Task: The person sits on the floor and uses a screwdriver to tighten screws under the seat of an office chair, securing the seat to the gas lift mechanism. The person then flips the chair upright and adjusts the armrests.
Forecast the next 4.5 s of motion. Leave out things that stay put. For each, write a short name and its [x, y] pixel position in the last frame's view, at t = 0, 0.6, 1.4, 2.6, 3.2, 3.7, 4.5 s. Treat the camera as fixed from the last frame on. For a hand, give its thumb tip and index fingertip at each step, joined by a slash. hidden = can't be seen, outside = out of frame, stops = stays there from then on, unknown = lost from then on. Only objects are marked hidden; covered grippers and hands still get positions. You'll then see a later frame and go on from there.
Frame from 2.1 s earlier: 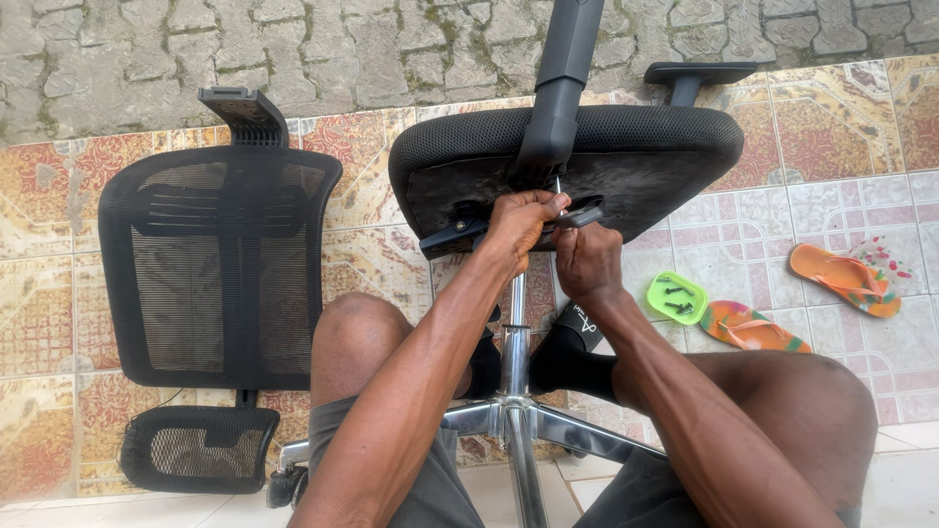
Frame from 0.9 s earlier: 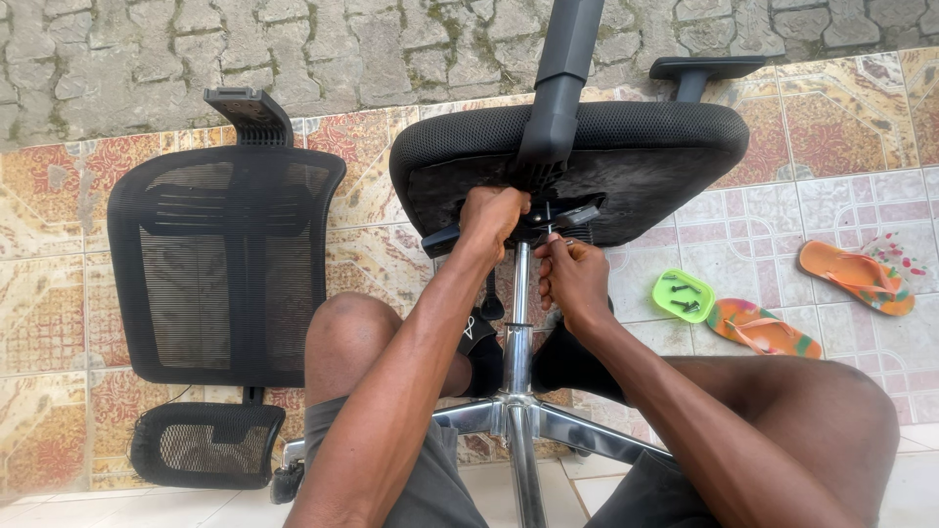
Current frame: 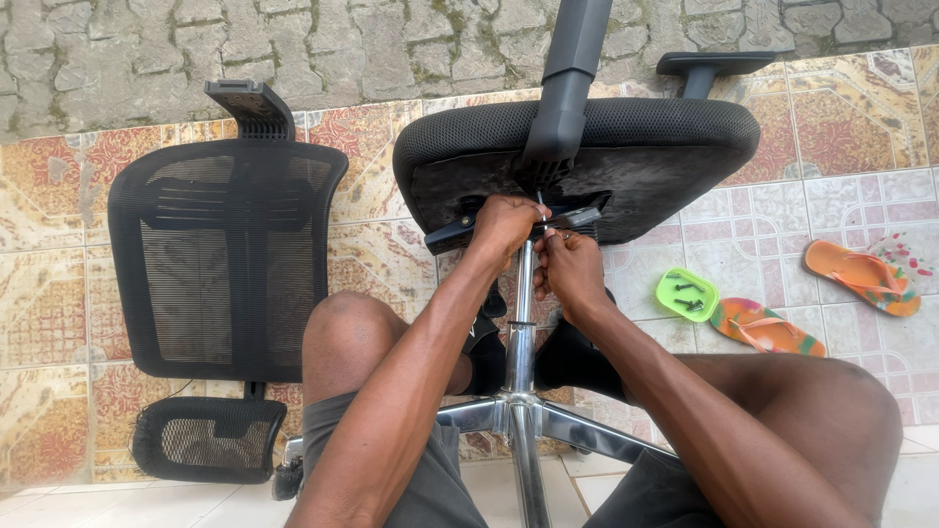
right hand: [550, 228]/[536, 253] [547, 229]/[541, 255] [545, 233]/[542, 252] [553, 232]/[544, 232] [566, 228]/[541, 240] [542, 241]/[551, 249] [539, 239]/[543, 249]

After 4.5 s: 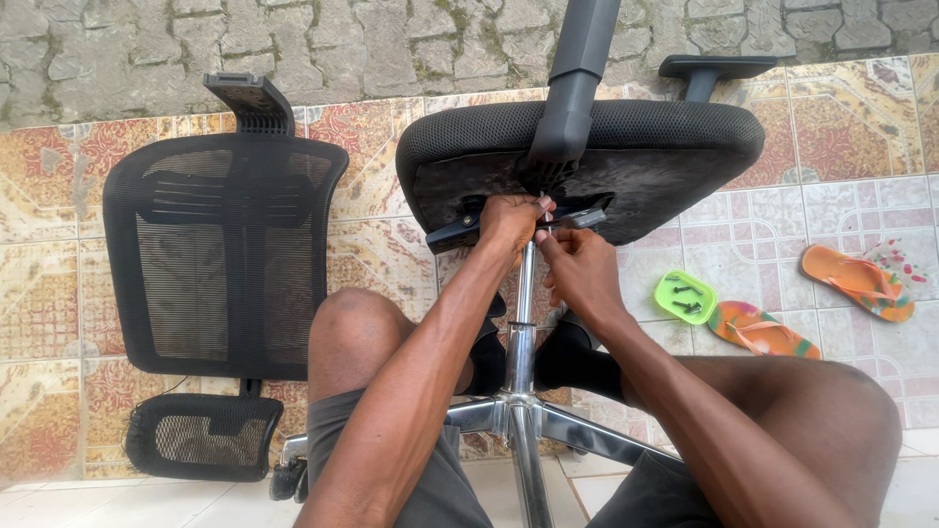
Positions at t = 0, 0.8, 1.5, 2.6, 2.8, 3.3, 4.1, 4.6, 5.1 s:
right hand: [544, 239]/[547, 249] [550, 249]/[540, 255] [558, 238]/[545, 245] [557, 232]/[555, 239] [563, 233]/[540, 250] [565, 231]/[553, 236] [558, 231]/[540, 242] [546, 238]/[543, 250] [572, 227]/[548, 247]

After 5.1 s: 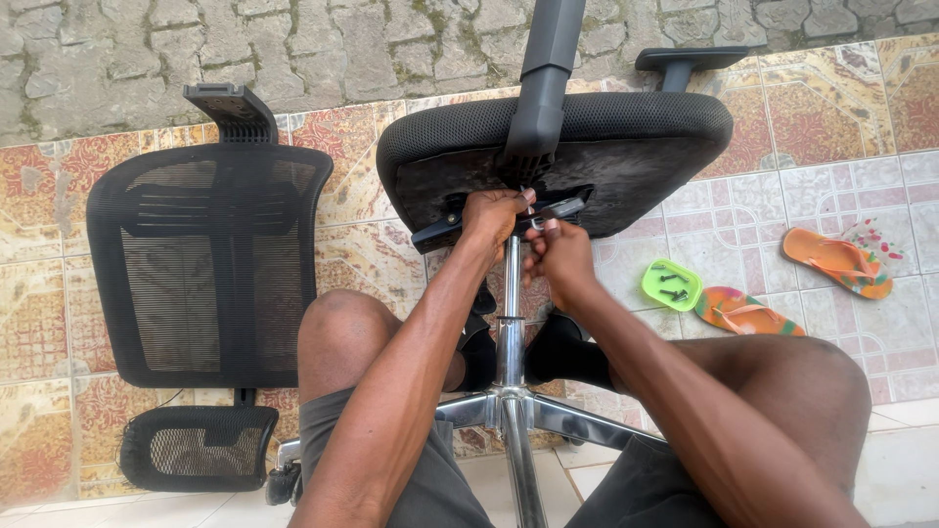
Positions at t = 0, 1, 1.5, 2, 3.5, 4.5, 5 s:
silver L-shaped hex key: [530, 214] [532, 211] [532, 209] [533, 208] [535, 217] [573, 175] [575, 186]
left hand: [532, 191]/[531, 201] [531, 192]/[533, 200] [532, 197]/[530, 205] [535, 186]/[532, 201] [533, 192]/[538, 200] [550, 198]/[549, 203] [550, 187]/[557, 197]
right hand: [554, 220]/[531, 240] [529, 226]/[550, 234] [529, 219]/[528, 246] [540, 216]/[544, 221] [558, 232]/[534, 236] [570, 192]/[571, 199] [564, 189]/[561, 182]

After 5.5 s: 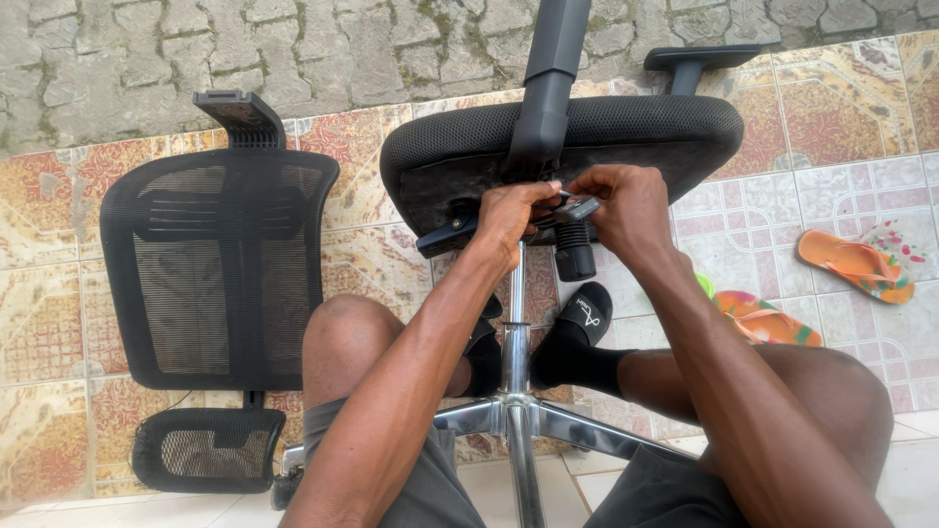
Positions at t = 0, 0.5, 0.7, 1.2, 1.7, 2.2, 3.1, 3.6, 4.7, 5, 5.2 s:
silver L-shaped hex key: [568, 194] [564, 189] [561, 186] [564, 185] [564, 185] [560, 184] [548, 183] [573, 193] [555, 183] stops
left hand: [555, 190]/[555, 196] [557, 188]/[556, 193] [555, 190]/[553, 196] [553, 185]/[554, 192] [554, 184]/[556, 187] [548, 187]/[545, 201] [547, 190]/[534, 203] [551, 185]/[549, 189] [552, 188]/[549, 198] [550, 186]/[553, 195] [547, 184]/[547, 190]
right hand: [580, 203]/[572, 184] [580, 199]/[575, 177] [579, 195]/[576, 179] [583, 193]/[580, 176] [577, 182]/[573, 178] [562, 200]/[570, 192] [556, 188]/[534, 203] [567, 188]/[573, 181] [563, 172]/[557, 172] [568, 167]/[559, 168] [571, 164]/[562, 164]

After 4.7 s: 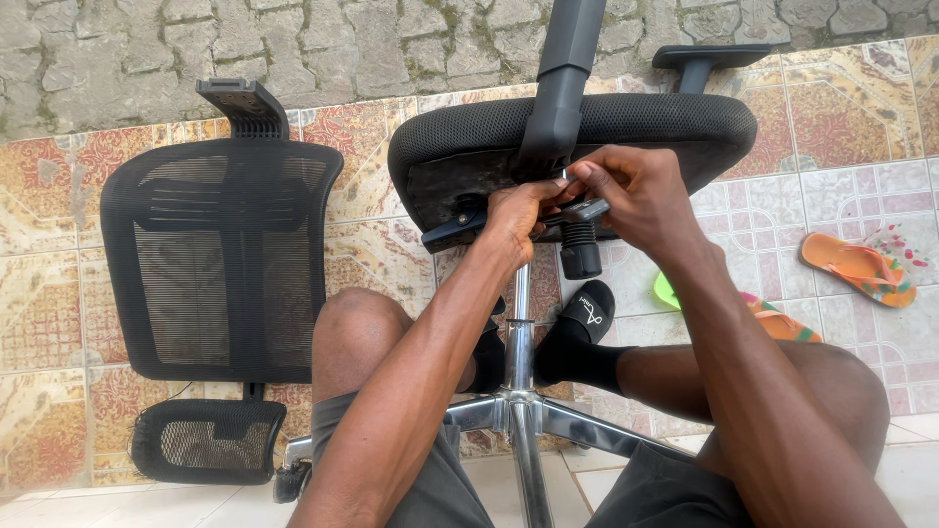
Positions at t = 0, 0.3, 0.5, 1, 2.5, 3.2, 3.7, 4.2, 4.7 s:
left hand: [562, 184]/[559, 194] [562, 182]/[564, 191] [558, 180]/[558, 186] [553, 177]/[555, 181] [572, 191]/[559, 194] [570, 188]/[561, 195] [566, 188]/[560, 192] [566, 194]/[569, 209] [578, 182]/[581, 194]
right hand: [578, 167]/[571, 167] [583, 162]/[574, 163] [586, 160]/[577, 159] [583, 165]/[578, 156] [583, 155]/[582, 148] [569, 160]/[576, 149] [559, 168]/[563, 157] [567, 160]/[575, 153] [589, 153]/[596, 154]

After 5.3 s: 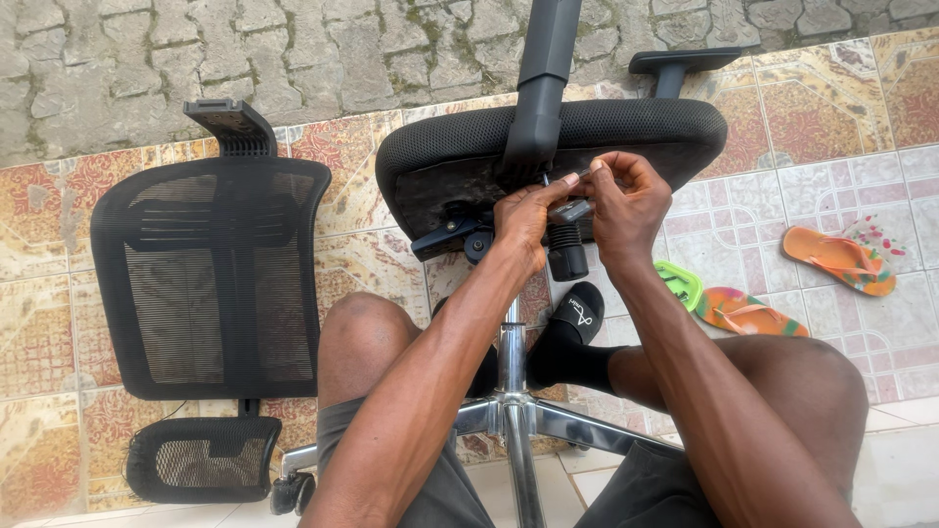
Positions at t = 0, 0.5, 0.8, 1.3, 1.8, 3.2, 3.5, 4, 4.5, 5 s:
silver L-shaped hex key: [578, 176] [568, 175] [555, 183] [548, 184] [549, 184] [549, 179] [546, 179] [545, 178] [542, 179] [539, 192]
left hand: [572, 181]/[562, 192] [561, 178]/[552, 186] [543, 176]/[550, 186] [542, 180]/[553, 192] [542, 183]/[552, 191] [494, 165]/[515, 182] [489, 162]/[515, 189] [494, 160]/[512, 181] [490, 163]/[511, 184] [512, 188]/[515, 199]
right hand: [596, 160]/[596, 161] [596, 161]/[596, 161] [581, 173]/[578, 171] [562, 180]/[560, 178] [565, 176]/[571, 180] [552, 177]/[559, 192] [554, 177]/[547, 193] [550, 175]/[546, 190] [540, 181]/[532, 197] [539, 198]/[548, 198]

